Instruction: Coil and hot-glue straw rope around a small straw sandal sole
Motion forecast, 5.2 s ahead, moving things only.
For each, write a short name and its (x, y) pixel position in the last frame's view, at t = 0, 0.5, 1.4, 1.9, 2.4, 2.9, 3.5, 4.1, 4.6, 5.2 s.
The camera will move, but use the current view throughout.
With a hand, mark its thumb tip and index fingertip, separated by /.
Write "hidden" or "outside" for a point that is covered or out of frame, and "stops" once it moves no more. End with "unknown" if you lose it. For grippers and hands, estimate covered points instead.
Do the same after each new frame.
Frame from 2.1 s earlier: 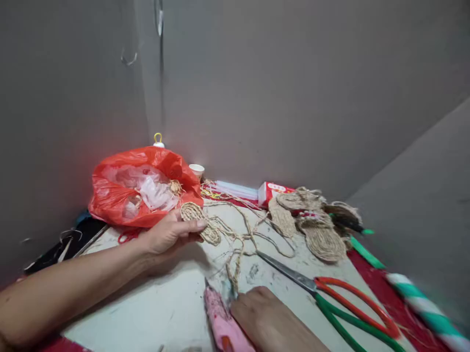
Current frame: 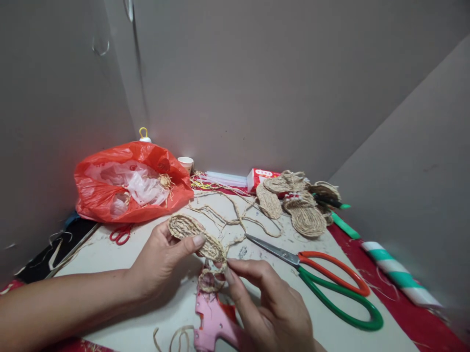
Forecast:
small woven straw sandal sole: (197, 240) (207, 233) (231, 225) (244, 230) (252, 232) (230, 269) (223, 284) (219, 273) (226, 285) (224, 289)
braided straw rope: (209, 281) (215, 276) (230, 270) (235, 272) (244, 274) (243, 294) hidden hidden hidden hidden
left hand: (206, 235)/(207, 232) (222, 230)/(220, 236) (249, 224)/(249, 238) (260, 228)/(249, 234) (248, 247)/(241, 211) (232, 247)/(223, 248) (231, 257)/(225, 256) (223, 253)/(214, 243) (216, 252)/(230, 254) (218, 269)/(241, 251)
right hand: (228, 275)/(226, 267) (241, 256)/(243, 264) (253, 246)/(246, 261) (248, 251)/(243, 241) (256, 243)/(251, 256) (236, 270)/(225, 266) (231, 282)/(231, 292) (226, 275)/(220, 253) (222, 278)/(212, 262) (220, 278)/(209, 261)

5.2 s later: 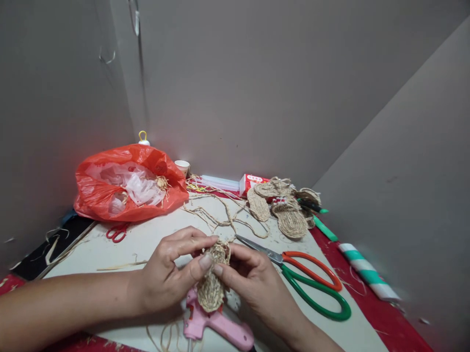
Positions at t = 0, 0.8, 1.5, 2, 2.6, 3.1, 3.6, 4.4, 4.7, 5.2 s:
small woven straw sandal sole: (213, 277) (209, 277) (190, 287) (182, 282) (184, 280) (184, 279) (187, 276) (195, 266) (200, 262) (205, 260)
braided straw rope: hidden hidden (221, 252) (216, 252) (212, 252) (211, 253) (210, 255) (213, 258) (219, 255) (223, 250)
left hand: (208, 259)/(228, 244) (216, 259)/(210, 252) (209, 262)/(208, 258) (201, 259)/(203, 254) (203, 256)/(204, 240) (203, 255)/(200, 244) (203, 252)/(200, 242) (202, 244)/(197, 237) (206, 245)/(200, 236) (203, 229)/(199, 235)
right hand: (210, 269)/(201, 254) (203, 278)/(204, 266) (221, 261)/(221, 267) (230, 266)/(220, 266) (227, 274)/(214, 253) (225, 279)/(211, 257) (218, 283)/(206, 267) (207, 273)/(207, 247) (207, 265)/(210, 244) (215, 258)/(216, 236)

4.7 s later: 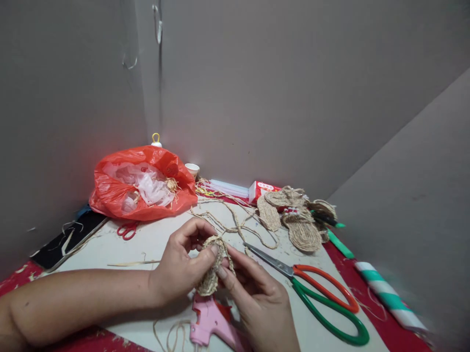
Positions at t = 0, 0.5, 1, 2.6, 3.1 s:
small woven straw sandal sole: (211, 265) (217, 264) (218, 268) (214, 266) (210, 255)
braided straw rope: (230, 260) (236, 255) (236, 258) (233, 258) (237, 249)
left hand: (218, 249)/(212, 240) (217, 232)/(211, 238) (221, 240)/(214, 243) (223, 251)/(213, 241) (217, 238)/(209, 229)
right hand: (218, 269)/(220, 248) (227, 262)/(228, 241) (227, 266)/(227, 244) (225, 268)/(221, 246) (254, 255)/(250, 232)

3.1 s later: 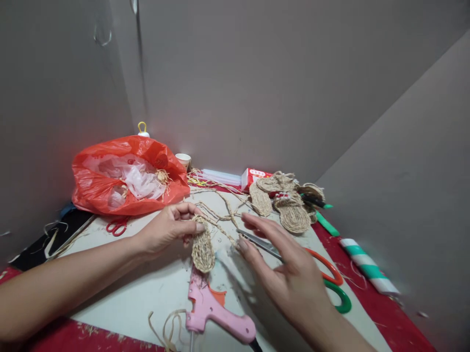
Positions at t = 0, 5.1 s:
braided straw rope: (229, 238) (240, 243)

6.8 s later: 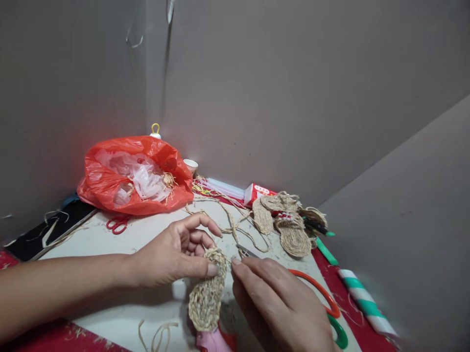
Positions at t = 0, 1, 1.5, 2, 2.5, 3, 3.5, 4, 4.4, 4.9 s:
small woven straw sandal sole: (208, 290) (210, 286) (211, 276) (210, 277) (210, 279) (211, 279) (215, 282) (218, 288) (214, 296) (215, 282)
braided straw rope: (230, 262) (231, 275) (230, 283) (229, 300) (229, 307) hidden hidden hidden hidden hidden
left hand: (219, 273)/(216, 239) (224, 264)/(214, 245) (220, 255)/(211, 237) (220, 257)/(211, 240) (220, 258)/(211, 241) (220, 258)/(212, 241) (221, 257)/(212, 242) (220, 281)/(219, 256) (210, 266)/(224, 246) (215, 240)/(213, 232)
right hand: (244, 284)/(227, 267) (239, 287)/(229, 269) (238, 280)/(224, 272) (227, 274)/(226, 271) (226, 270)/(230, 265) (223, 275)/(222, 276) (224, 268)/(204, 277) (230, 277)/(207, 286) (225, 283)/(202, 299) (222, 270)/(207, 290)

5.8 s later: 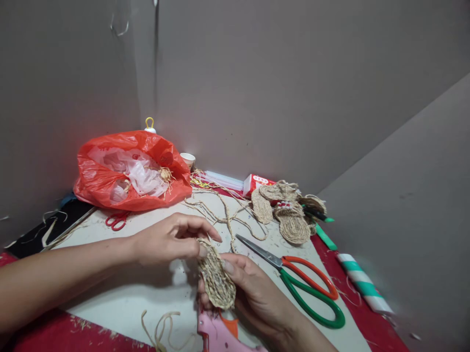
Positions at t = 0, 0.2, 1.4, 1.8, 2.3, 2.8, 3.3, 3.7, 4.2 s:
small woven straw sandal sole: (216, 275) (215, 274) (214, 270) (215, 276) (211, 262) (213, 260) (209, 260) stops
braided straw rope: hidden hidden (235, 298) (236, 292) (237, 284) (236, 285) (231, 291) (229, 286) (225, 271)
left hand: (206, 253)/(219, 245) (209, 248)/(222, 236) (220, 267)/(221, 251) (220, 272)/(218, 258) (217, 258)/(213, 248) (226, 265)/(215, 255) (224, 262)/(215, 258) (225, 263)/(216, 259) (225, 264)/(216, 254)
right hand: (221, 259)/(205, 277) (222, 261)/(204, 279) (223, 258)/(222, 258) (218, 262)/(215, 262) (225, 257)/(224, 262) (223, 252)/(226, 259) (224, 258)/(222, 259) (224, 263)/(216, 258) (223, 265)/(219, 256)

